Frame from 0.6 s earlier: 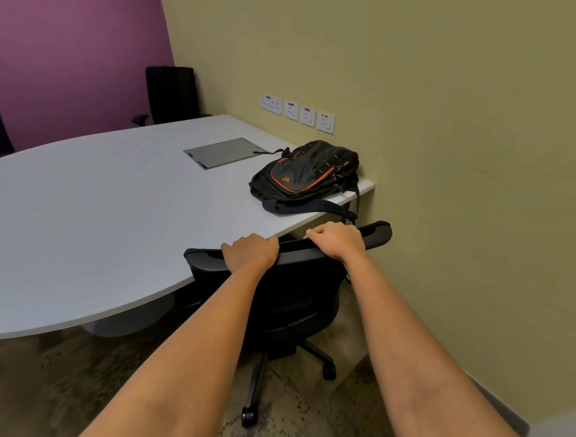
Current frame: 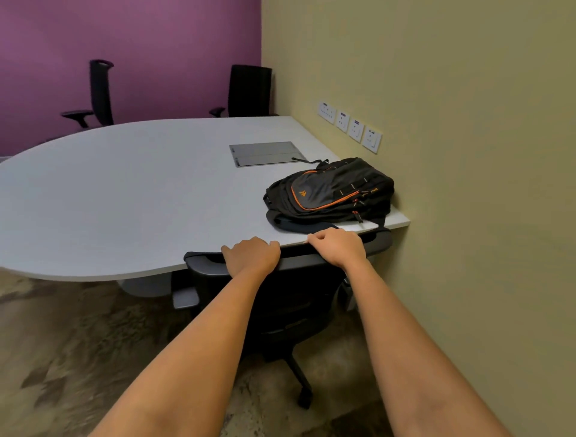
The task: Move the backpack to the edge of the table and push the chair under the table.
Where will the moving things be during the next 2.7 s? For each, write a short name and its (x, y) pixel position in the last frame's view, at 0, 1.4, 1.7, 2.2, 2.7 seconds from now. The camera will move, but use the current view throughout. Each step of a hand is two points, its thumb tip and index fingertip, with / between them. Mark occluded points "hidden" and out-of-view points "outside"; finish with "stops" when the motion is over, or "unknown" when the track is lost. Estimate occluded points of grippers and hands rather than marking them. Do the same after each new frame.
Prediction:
black office chair: (292, 297) (313, 259) (320, 250) (323, 249) (322, 257)
left hand: (265, 239)/(261, 260) (291, 205)/(284, 224) (297, 199)/(290, 217) (298, 198)/(292, 217) (291, 211)/(287, 206)
right hand: (314, 233)/(316, 243) (328, 200)/(328, 215) (332, 194)/(332, 210) (334, 194)/(336, 209) (336, 201)/(336, 213)

